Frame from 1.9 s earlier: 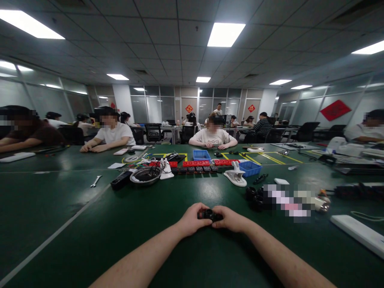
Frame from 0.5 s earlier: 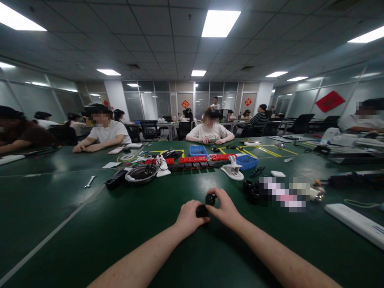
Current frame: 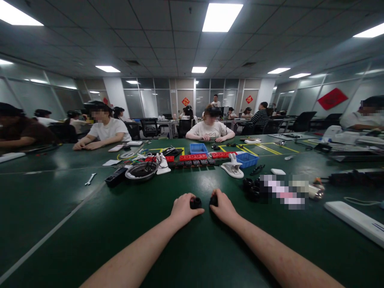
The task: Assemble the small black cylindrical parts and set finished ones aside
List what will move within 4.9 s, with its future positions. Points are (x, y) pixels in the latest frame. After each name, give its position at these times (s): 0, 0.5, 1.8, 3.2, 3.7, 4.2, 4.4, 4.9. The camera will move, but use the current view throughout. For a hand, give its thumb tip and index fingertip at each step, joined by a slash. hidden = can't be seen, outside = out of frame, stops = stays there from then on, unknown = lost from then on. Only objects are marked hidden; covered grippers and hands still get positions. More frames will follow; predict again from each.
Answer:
black plastic base piece: (196, 203) (195, 205) (200, 219) hidden hidden hidden hidden hidden
flat black oblong piece: hidden hidden (282, 218) (228, 238) (291, 186) (282, 194) (279, 197) hidden
left hand: (203, 211)/(196, 201) (199, 213)/(196, 203) (211, 231)/(205, 223) (205, 212)/(204, 219) (208, 213)/(199, 222) stops
right hand: (214, 205)/(213, 196) (213, 207)/(213, 195) (274, 223)/(273, 213) (226, 250)/(218, 231) (281, 184)/(289, 177) (273, 193)/(277, 190) (271, 196)/(274, 191) (267, 199)/(277, 193)

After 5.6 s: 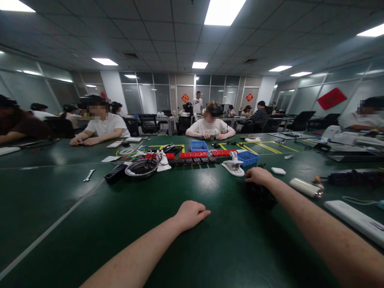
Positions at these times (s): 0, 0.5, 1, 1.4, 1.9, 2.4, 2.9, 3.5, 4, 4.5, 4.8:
small black cylindrical part: hidden (252, 179) (216, 184) (197, 199) (197, 200) (199, 203) (200, 202) (201, 198) (201, 203) (203, 202) (202, 199)
left hand: (210, 212)/(203, 219) (211, 212)/(203, 219) (205, 199)/(202, 191) (195, 200)/(198, 184) (198, 210)/(200, 192) (200, 214)/(204, 199) (202, 214)/(202, 200) (204, 204)/(201, 195) (203, 213)/(204, 199) (206, 213)/(203, 200) (206, 206)/(200, 198)
right hand: (246, 181)/(245, 178) (251, 180)/(249, 176) (215, 184)/(214, 179) (202, 205)/(199, 185) (204, 215)/(199, 198) (203, 218)/(199, 203) (203, 217)/(202, 208) (200, 210)/(204, 195) (206, 215)/(199, 205) (203, 216)/(206, 205) (200, 210)/(206, 202)

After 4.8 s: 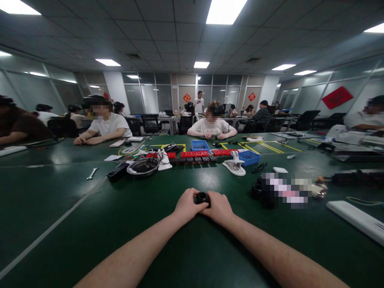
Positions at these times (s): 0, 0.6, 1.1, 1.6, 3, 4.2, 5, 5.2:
right hand: (200, 208)/(206, 201) (208, 213)/(201, 204) (204, 213)/(207, 205) (201, 212)/(200, 197) (205, 215)/(201, 201) (201, 209)/(207, 203) (208, 215)/(202, 207) (208, 216)/(203, 206)

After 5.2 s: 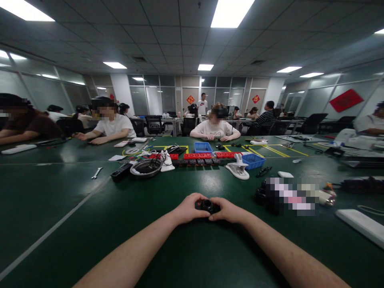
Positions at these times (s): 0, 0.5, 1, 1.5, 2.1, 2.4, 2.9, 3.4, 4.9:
right hand: (211, 220)/(206, 209) (203, 214)/(210, 205) (211, 218)/(203, 207) (210, 218)/(204, 209) (202, 215)/(209, 205) (211, 219)/(202, 205) (211, 219)/(207, 209) (204, 213)/(210, 206) (204, 218)/(205, 203)

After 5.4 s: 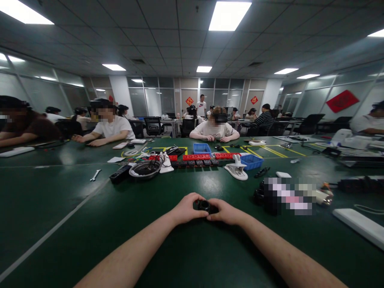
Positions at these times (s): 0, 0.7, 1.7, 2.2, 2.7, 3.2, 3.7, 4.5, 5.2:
right hand: (208, 219)/(203, 210) (200, 216)/(207, 206) (209, 220)/(204, 209) (200, 215)/(207, 207) (208, 218)/(202, 205) (208, 219)/(203, 208) (203, 214)/(209, 206) (209, 218)/(201, 207) (206, 220)/(210, 209)

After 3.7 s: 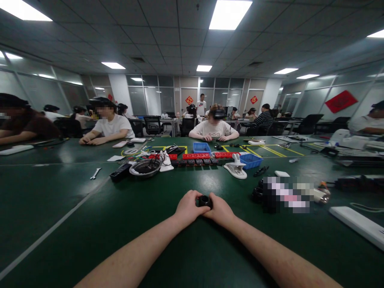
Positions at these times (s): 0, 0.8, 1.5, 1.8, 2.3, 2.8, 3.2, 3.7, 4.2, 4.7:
right hand: (203, 212)/(208, 204) (209, 216)/(201, 205) (206, 218)/(209, 206) (201, 216)/(207, 206) (210, 216)/(202, 207) (209, 218)/(207, 208) (202, 213)/(208, 206) (210, 217)/(203, 206) (209, 217)/(204, 208) (203, 214)/(209, 206)

